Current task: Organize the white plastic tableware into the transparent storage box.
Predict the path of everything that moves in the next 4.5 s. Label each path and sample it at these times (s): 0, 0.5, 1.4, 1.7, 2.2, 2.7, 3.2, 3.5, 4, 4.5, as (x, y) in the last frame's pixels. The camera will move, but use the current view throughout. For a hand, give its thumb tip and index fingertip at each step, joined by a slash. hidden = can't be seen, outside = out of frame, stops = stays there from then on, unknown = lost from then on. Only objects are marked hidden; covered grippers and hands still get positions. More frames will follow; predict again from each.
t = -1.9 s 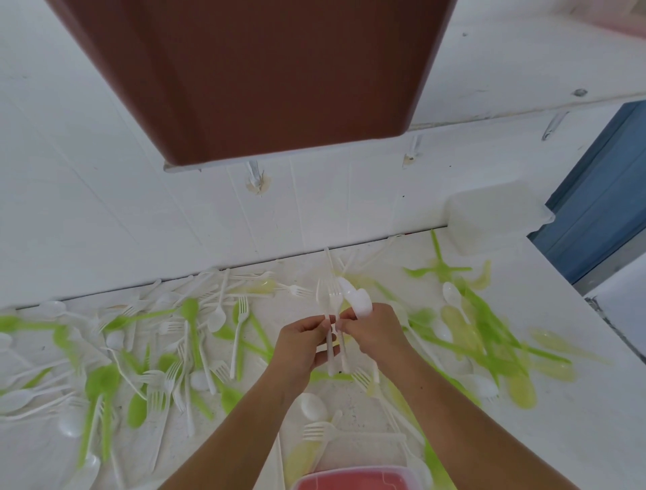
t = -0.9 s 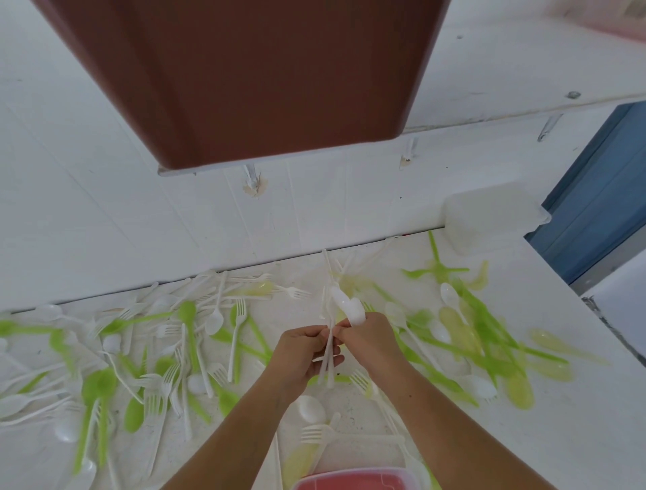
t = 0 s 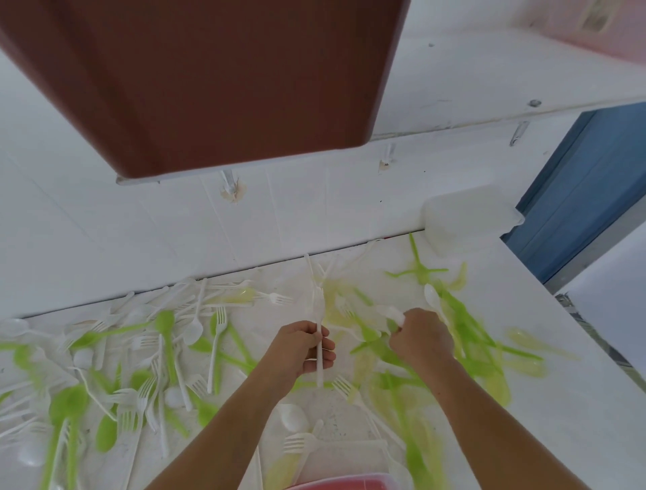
bunch of white plastic forks: (319, 335) (345, 322) (368, 299) (372, 304) (362, 304) (366, 304) (365, 307) (365, 305) (353, 282) (314, 284)
bunch of white plastic spoons: (394, 318) (390, 334) (449, 335) (430, 361) (408, 357) (403, 351) (406, 354) (407, 350) (384, 327) (352, 325)
white plastic spoon: hidden hidden (401, 345) (405, 364) (384, 367) (393, 365) hidden hidden hidden hidden
white plastic spoon: (435, 302) (435, 302) (435, 302) (435, 302) (435, 302) (435, 302) (435, 302) (435, 302) (436, 292) (429, 288)
left hand: (316, 340)/(328, 340) (343, 326)/(353, 325) (379, 315)/(388, 317) (391, 324)/(385, 336) (376, 317)/(387, 319) (383, 316)/(391, 315) (394, 327)/(398, 321) (399, 310)/(397, 316) (375, 286)/(377, 292) (338, 283)/(339, 287)
right hand: (401, 333)/(405, 329) (401, 345)/(399, 343) (427, 325)/(420, 346) (407, 351)/(407, 377) (407, 330)/(404, 347) (403, 328)/(402, 340) (392, 326)/(402, 336) (399, 328)/(399, 331) (431, 288)/(434, 285) (423, 283)/(428, 284)

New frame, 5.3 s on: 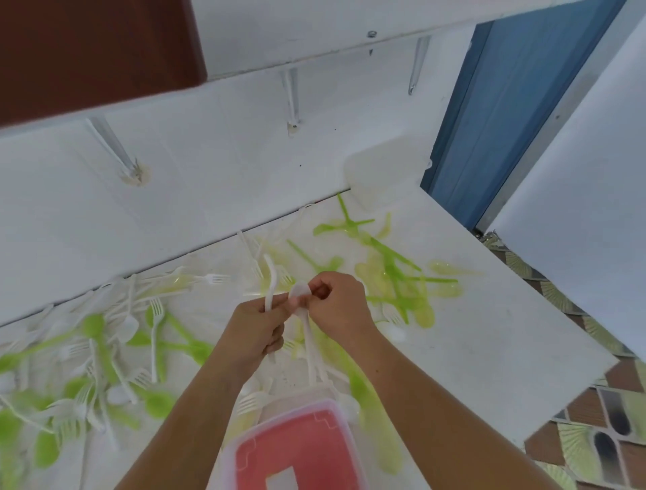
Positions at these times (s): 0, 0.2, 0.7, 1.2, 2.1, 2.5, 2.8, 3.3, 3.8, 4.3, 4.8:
bunch of white plastic forks: (270, 293) (267, 291) (257, 287) (250, 278) (253, 295) (239, 285) (243, 270) (251, 248) (227, 269) (239, 301) (237, 325)
bunch of white plastic spoons: (308, 331) (292, 329) (286, 324) (280, 321) (286, 332) (270, 317) (277, 301) (279, 288) (258, 312) (278, 339) (275, 342)
white plastic spoon: (391, 329) (391, 328) (393, 326) (357, 317) (297, 340) hidden hidden hidden hidden hidden hidden
white plastic spoon: hidden hidden hidden hidden hidden hidden (347, 291) (341, 275) (352, 257) (284, 326) (277, 324)
left hand: (295, 298)/(303, 305) (287, 298)/(293, 299) (275, 294)/(281, 295) (272, 284)/(279, 284) (280, 291)/(289, 306) (265, 283)/(268, 284) (271, 270)/(272, 270) (277, 253)/(278, 256) (257, 269)/(258, 270) (276, 308)/(271, 311) (269, 321)/(281, 326)
right hand: (300, 298)/(308, 296) (324, 302)/(327, 287) (404, 325)/(393, 323) (366, 282)/(357, 281) (287, 298)/(295, 302) (365, 281)/(361, 277) (350, 278)/(359, 273) (354, 284)/(352, 274) (371, 242)/(352, 239) (281, 302)/(282, 292) (274, 307)/(274, 302)

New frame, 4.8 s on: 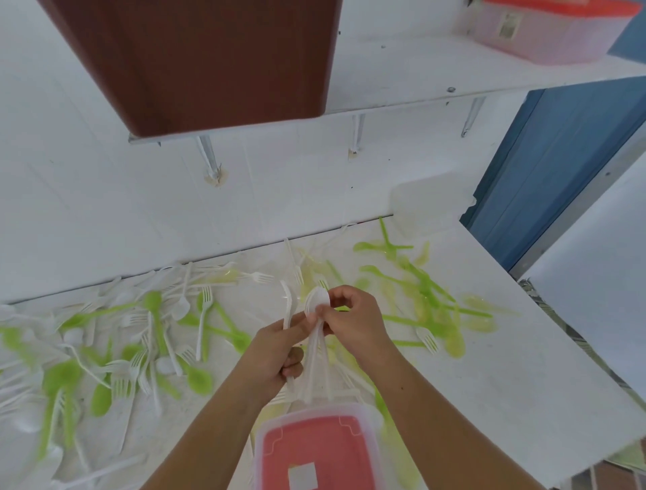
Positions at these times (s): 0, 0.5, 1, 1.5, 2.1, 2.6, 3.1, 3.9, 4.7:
bunch of white plastic forks: (287, 317) (304, 295) (270, 277) (253, 279) (248, 279) (264, 292) (274, 290) stops
bunch of white plastic spoons: (317, 338) (324, 299) (287, 279) (270, 283) (268, 280) (289, 300) (299, 298) (298, 302) (294, 302)
white plastic spoon: hidden hidden (317, 301) (317, 301) (327, 288) (352, 294) (327, 301) (303, 288) (305, 283)
left hand: (315, 318)/(324, 325) (322, 303)/(326, 314) (285, 279)/(292, 285) (269, 282)/(277, 287) (265, 280)/(273, 286) (285, 296)/(297, 307) (297, 296)/(306, 309) (294, 302)/(304, 313) (293, 305)/(291, 306)
right hand: (320, 308)/(320, 303) (332, 280)/(337, 278) (367, 298)/(364, 302) (355, 306)/(340, 299) (347, 292)/(350, 292) (378, 257)/(377, 258) (320, 270)/(330, 258) (310, 272)/(295, 272) (307, 290)/(297, 274)

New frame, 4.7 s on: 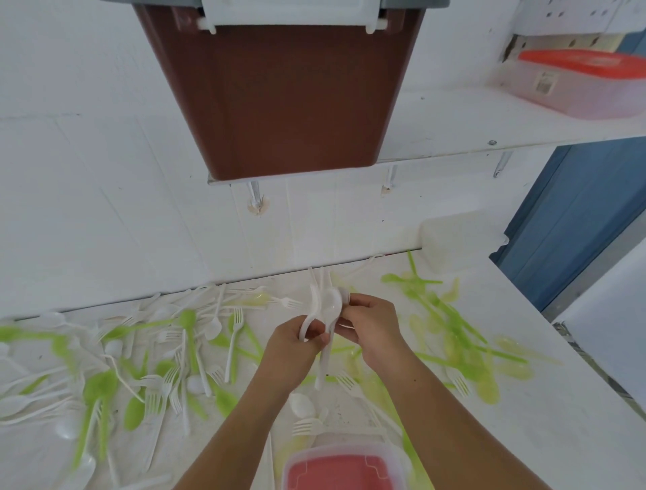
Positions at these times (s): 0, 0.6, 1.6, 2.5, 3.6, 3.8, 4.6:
bunch of white plastic forks: (308, 320) (310, 316) (317, 312) (315, 324) (205, 472) (221, 469) outside
bunch of white plastic spoons: (327, 331) (332, 323) (329, 329) (322, 338) (212, 472) (226, 471) outside
left hand: (325, 334)/(324, 336) (321, 331)/(319, 334) (323, 328)/(322, 327) (325, 358)/(315, 357) outside outside outside
right hand: (339, 321)/(330, 304) (340, 308)/(340, 304) (334, 309)/(329, 298) (332, 310)/(323, 303) (263, 465)/(246, 461) (261, 481)/(242, 479) outside

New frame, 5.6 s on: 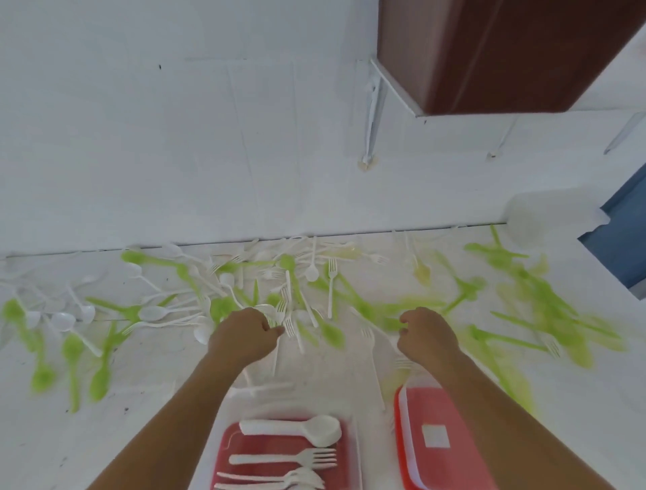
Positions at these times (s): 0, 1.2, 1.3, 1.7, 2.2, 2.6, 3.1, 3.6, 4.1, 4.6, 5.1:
white plastic spoon: (394, 339) (399, 282) (392, 283) (391, 266) (381, 295) (353, 279) (312, 283) (307, 259) (283, 269) (285, 280) (312, 264)
white plastic fork: hidden hidden hidden (273, 296) (279, 298) (260, 287) (247, 254) (236, 257) (262, 281) (279, 287) (303, 272)
white plastic fork: hidden hidden hidden hidden hidden hidden (282, 307) (296, 290) (272, 279) (280, 289) (303, 274)
left hand: (281, 328)/(260, 344) (253, 285)/(260, 298) (254, 283)/(260, 297) (246, 303)/(269, 293) (261, 304)/(267, 299) (247, 283)/(252, 280) (246, 262)/(247, 260) (236, 246)/(256, 258) (265, 278)/(277, 281) (267, 279)/(277, 286) (227, 295)/(251, 284)
right hand: (408, 335)/(403, 328) (392, 294)/(399, 294) (394, 294)/(393, 293) (390, 293)/(389, 277) (381, 315)/(385, 322) (351, 292)/(350, 294) (299, 302)/(317, 298) (293, 278)/(295, 281) (273, 293)/(270, 293) (280, 300)/(282, 310) (300, 282)/(299, 282)

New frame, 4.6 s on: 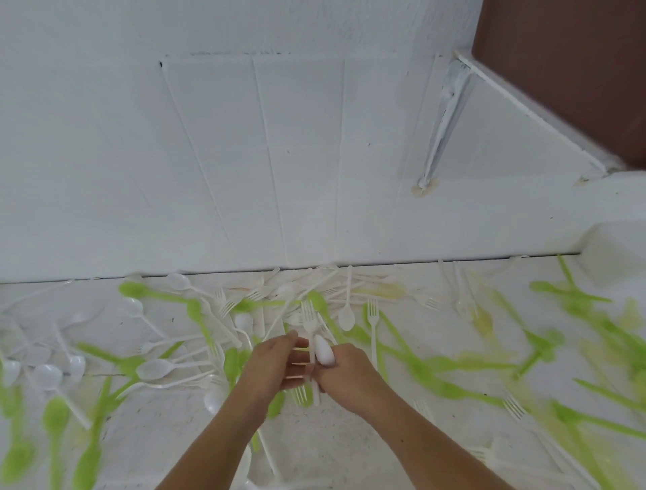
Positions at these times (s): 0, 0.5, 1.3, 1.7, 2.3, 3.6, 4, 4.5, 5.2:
white plastic spoon: (324, 352) (358, 329) (322, 340) (326, 346) (388, 318) (367, 268) (344, 279) (343, 291) (398, 273)
white plastic fork: (312, 349) (341, 328) (301, 337) (285, 344) (302, 327) (303, 275) (317, 281) (321, 297) (305, 267)
white plastic fork: (313, 352) (342, 331) (302, 340) (285, 347) (304, 329) hidden hidden hidden hidden
white plastic fork: (279, 315) (270, 308) (296, 332) (284, 342) (301, 325) hidden hidden hidden hidden
white plastic utensil: hidden hidden hidden hidden hidden (329, 289) (328, 299) (335, 306) (339, 263)
left hand: (296, 338)/(308, 346) (244, 344)/(273, 331) (297, 320)/(309, 327) (288, 329)/(298, 329) (299, 338)/(304, 339) (309, 288)/(295, 269) (312, 291)/(305, 278) (320, 300)/(311, 293) (287, 269)/(282, 273)
right hand: (313, 367)/(316, 381) (338, 341)/(337, 342) (300, 354)/(305, 365) (308, 358)/(325, 371) (379, 335)/(386, 343) (368, 279)/(378, 283) (354, 299)/(341, 279) (352, 300)/(353, 295) (395, 283)/(405, 289)

